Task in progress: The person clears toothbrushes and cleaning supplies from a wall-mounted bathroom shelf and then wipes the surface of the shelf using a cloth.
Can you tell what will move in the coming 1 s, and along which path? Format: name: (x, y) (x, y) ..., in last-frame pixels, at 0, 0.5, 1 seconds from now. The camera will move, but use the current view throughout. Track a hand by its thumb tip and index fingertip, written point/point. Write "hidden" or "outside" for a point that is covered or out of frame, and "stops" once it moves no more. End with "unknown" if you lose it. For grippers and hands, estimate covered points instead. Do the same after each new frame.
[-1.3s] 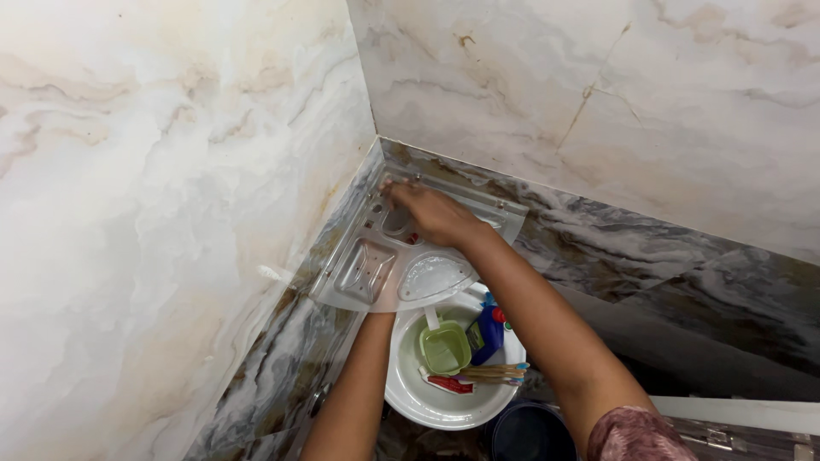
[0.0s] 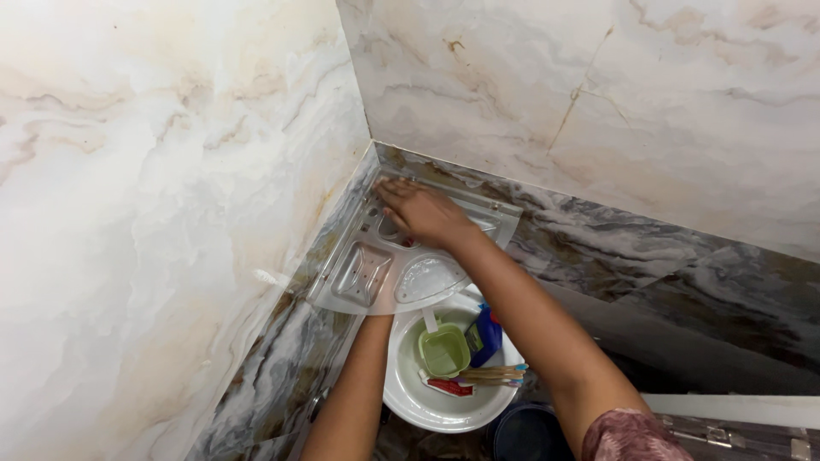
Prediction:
left hand: (390, 249)/(397, 234) (403, 252)/(397, 238) (401, 264)/(386, 252)
right hand: (388, 211)/(376, 183) (405, 215)/(385, 178) (403, 234)/(389, 199)

